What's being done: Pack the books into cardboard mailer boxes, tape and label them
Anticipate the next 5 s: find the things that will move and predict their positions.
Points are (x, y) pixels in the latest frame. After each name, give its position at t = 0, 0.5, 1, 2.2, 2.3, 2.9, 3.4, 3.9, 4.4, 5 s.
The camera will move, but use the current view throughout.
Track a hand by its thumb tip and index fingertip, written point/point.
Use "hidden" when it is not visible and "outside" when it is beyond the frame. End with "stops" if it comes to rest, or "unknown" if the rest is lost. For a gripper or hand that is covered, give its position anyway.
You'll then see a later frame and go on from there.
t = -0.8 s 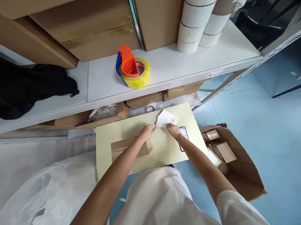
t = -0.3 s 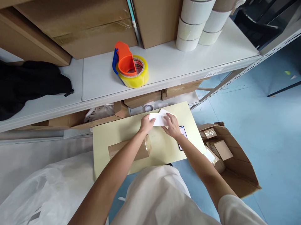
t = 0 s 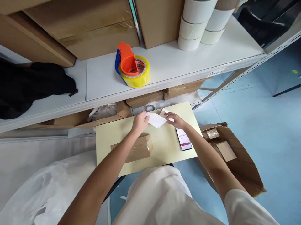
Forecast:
white shipping label: (156, 120) (161, 120) (156, 123) (150, 120) (149, 121) (135, 143) (107, 182) (90, 207) (97, 204) (103, 193)
left hand: (149, 117)/(149, 113) (163, 122)/(164, 122) (162, 118)/(163, 121) (152, 112)/(151, 112) (151, 112)/(151, 112) (131, 149)/(129, 140) (97, 198)/(106, 187) (83, 224)/(95, 212) outside/(96, 214) (98, 206)/(108, 196)
right hand: (166, 122)/(165, 121) (165, 122)/(164, 123) (165, 120)/(164, 122) (170, 121)/(168, 119) (171, 121)/(168, 119) (145, 138)/(146, 129) (109, 194)/(103, 189) (106, 212)/(94, 213) (109, 213)/(99, 212) (118, 199)/(106, 201)

